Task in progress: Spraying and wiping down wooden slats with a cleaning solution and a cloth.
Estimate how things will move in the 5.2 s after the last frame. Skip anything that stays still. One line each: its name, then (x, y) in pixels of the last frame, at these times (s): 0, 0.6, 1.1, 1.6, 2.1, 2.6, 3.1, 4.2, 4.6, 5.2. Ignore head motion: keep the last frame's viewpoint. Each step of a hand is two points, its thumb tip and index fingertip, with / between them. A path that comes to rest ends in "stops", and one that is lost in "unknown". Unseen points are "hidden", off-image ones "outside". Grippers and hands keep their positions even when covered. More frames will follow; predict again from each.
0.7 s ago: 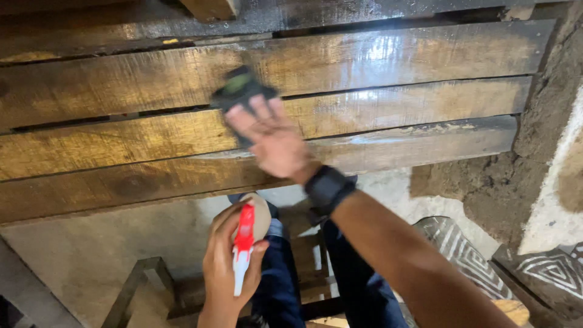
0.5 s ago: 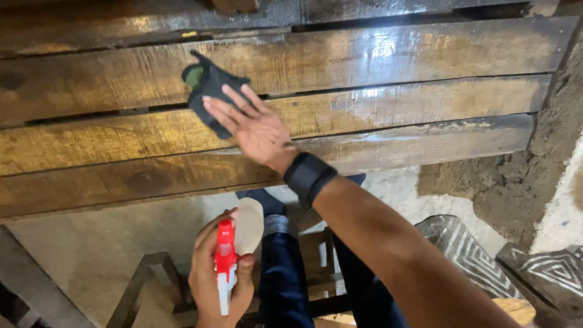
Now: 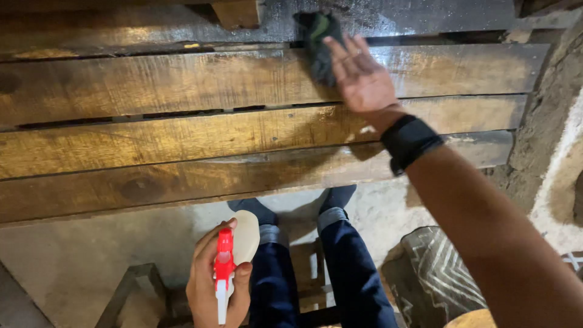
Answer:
dark green cloth: (321, 46) (518, 19) (341, 20) (390, 20) (476, 36) (296, 120) (373, 106) (518, 109) (512, 110) (488, 136)
white spray bottle with red nozzle: (231, 251) (266, 238) (285, 241) (291, 235) (298, 234) (270, 241) (301, 234) (399, 211) (392, 210) (394, 201)
left hand: (250, 258)/(223, 231) (284, 251)/(258, 219) (303, 254)/(275, 224) (310, 246)/(282, 217) (310, 248)/(298, 216) (284, 253)/(271, 220) (312, 244)/(305, 211) (411, 215)/(403, 194) (403, 213)/(396, 190) (400, 214)/(400, 184)
right hand: (337, 76)/(333, 45) (539, 32)/(559, 11) (314, 55)/(307, 10) (396, 35)/(380, 7) (469, 60)/(474, 20) (295, 170)/(279, 138) (368, 149)/(363, 121) (499, 147)/(508, 115) (499, 150)/(504, 117) (462, 173)/(468, 141)

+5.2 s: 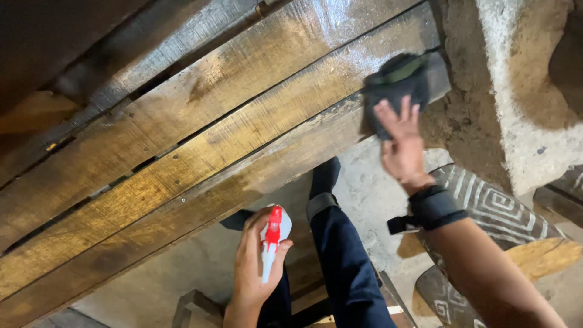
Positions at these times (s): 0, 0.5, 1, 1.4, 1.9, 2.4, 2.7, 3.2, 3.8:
dark green cloth: (397, 91) (260, 161) (404, 75) (405, 19) (185, 101) (224, 63) outside (385, 23) (407, 82)
white spray bottle with red nozzle: (273, 231) (221, 262) (236, 264) (227, 264) (206, 266) (190, 264) (196, 257) (196, 269) (196, 286)
left hand: (289, 240)/(271, 213) (239, 266)/(215, 243) (252, 270)/(233, 243) (244, 268)/(220, 244) (222, 275)/(202, 247) (205, 273)/(187, 249) (212, 265)/(195, 241) (212, 276)/(195, 249) (215, 288)/(193, 268)
right hand: (389, 142)/(374, 110) (279, 194)/(272, 187) (405, 114)/(400, 93) (388, 43)/(401, 14) (215, 148)/(177, 120) (248, 104)/(210, 80) (341, 45)/(317, 2) (389, 68)/(378, 39) (393, 115)/(397, 87)

